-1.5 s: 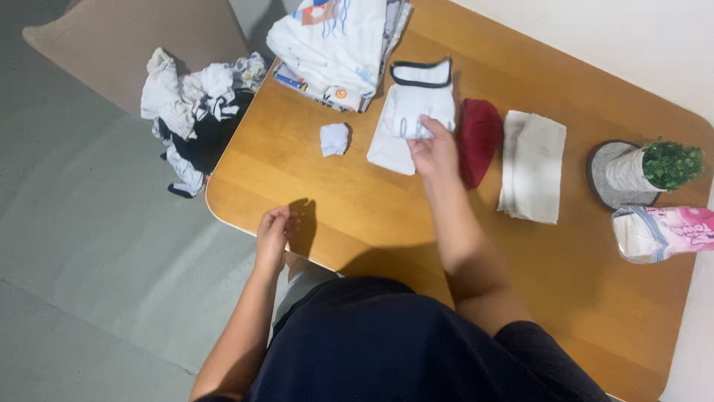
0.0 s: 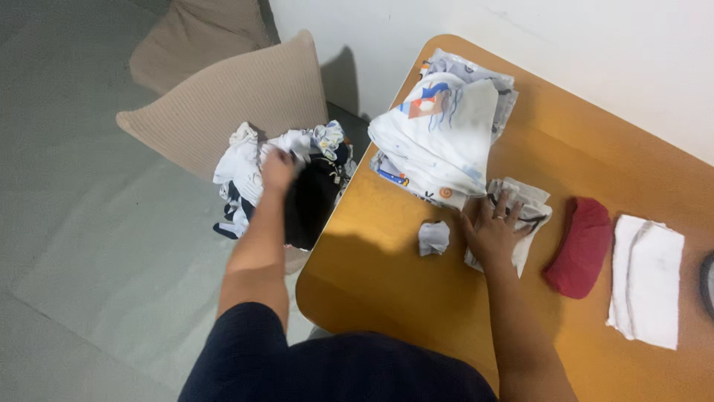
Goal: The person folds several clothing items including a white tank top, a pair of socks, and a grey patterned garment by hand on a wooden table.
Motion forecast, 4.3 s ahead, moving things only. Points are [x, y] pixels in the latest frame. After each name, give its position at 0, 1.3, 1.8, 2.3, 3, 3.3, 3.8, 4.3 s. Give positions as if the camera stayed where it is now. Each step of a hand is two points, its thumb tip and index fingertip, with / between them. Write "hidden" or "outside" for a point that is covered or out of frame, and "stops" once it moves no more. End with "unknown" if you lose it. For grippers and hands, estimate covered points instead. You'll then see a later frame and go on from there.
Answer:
white tank top with black trim and bold grey lettering: [290, 148] [622, 357] [570, 346] [607, 337] [581, 335] [609, 313] [496, 301] [487, 284]
left hand: [288, 151]/[285, 154] [528, 270]/[526, 269] [486, 274]/[487, 245] [560, 283]/[555, 278] [480, 233]/[528, 219] [441, 177]/[487, 159] [365, 290]/[358, 280] [421, 190]/[406, 184]
right hand: [461, 216]/[485, 197] [646, 296]/[654, 271] [615, 294]/[577, 287] [582, 314]/[557, 272] [675, 296]/[662, 284] outside [556, 337]/[552, 331] [555, 270]/[559, 271]

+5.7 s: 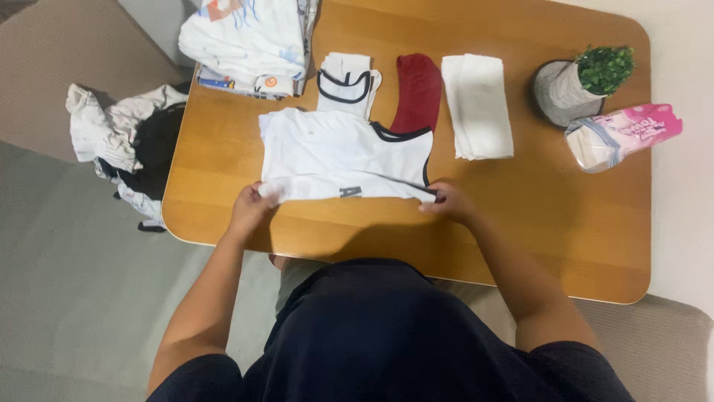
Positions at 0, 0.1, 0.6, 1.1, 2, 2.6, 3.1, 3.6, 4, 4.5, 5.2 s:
white tank top with black trim and bold grey lettering: [344, 159] [345, 159] [346, 55] [354, 167] [353, 201] [360, 209] [341, 208] [339, 208] [342, 215] [345, 125] [340, 94]
left hand: [267, 190]/[272, 192] [279, 198]/[276, 192] outside [262, 169]/[232, 154] [265, 202]/[263, 192] [314, 230]/[310, 208] [283, 218]/[279, 210] [321, 240]/[327, 236] [337, 253]/[338, 251] [345, 170]/[347, 156] [336, 136]/[323, 131]
right hand: [427, 202]/[429, 196] [424, 203]/[428, 197] [499, 48]/[500, 41] [459, 178]/[467, 176] [441, 178]/[441, 174] [435, 182]/[447, 186] [320, 200]/[322, 199] [335, 220]/[325, 190] [334, 228]/[320, 210] [347, 108]/[340, 100] [347, 80]/[359, 46]

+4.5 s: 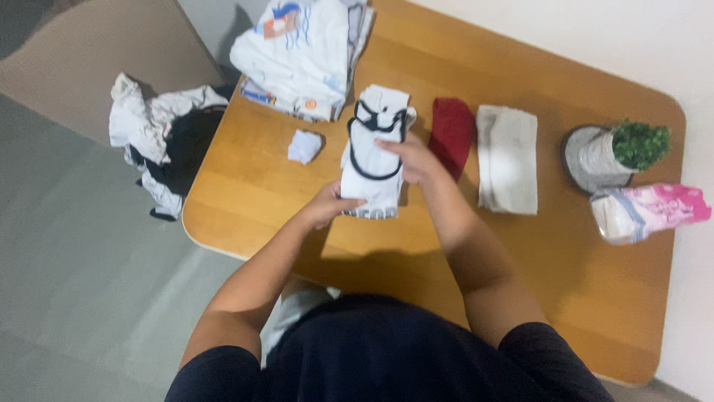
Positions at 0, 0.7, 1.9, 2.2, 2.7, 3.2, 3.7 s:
white tank top with black trim and bold grey lettering: [374, 164] [373, 129] [385, 124] stops
white garment with pink floral print: [174, 106] [174, 106] [120, 51] [142, 76] [368, 162] [396, 207] [379, 186]
left hand: [363, 205]/[367, 190] [359, 166]/[347, 158] [89, 45]/[87, 49] [70, 4]/[77, 7] [360, 150]/[363, 126] [388, 148]/[406, 154] [363, 173]/[347, 156]
right hand: [377, 145]/[372, 135] [381, 115]/[400, 86] [345, 162]/[360, 134] [265, 142]/[264, 120] [377, 118]/[369, 115] [398, 184]/[406, 174] [413, 180]/[409, 180]

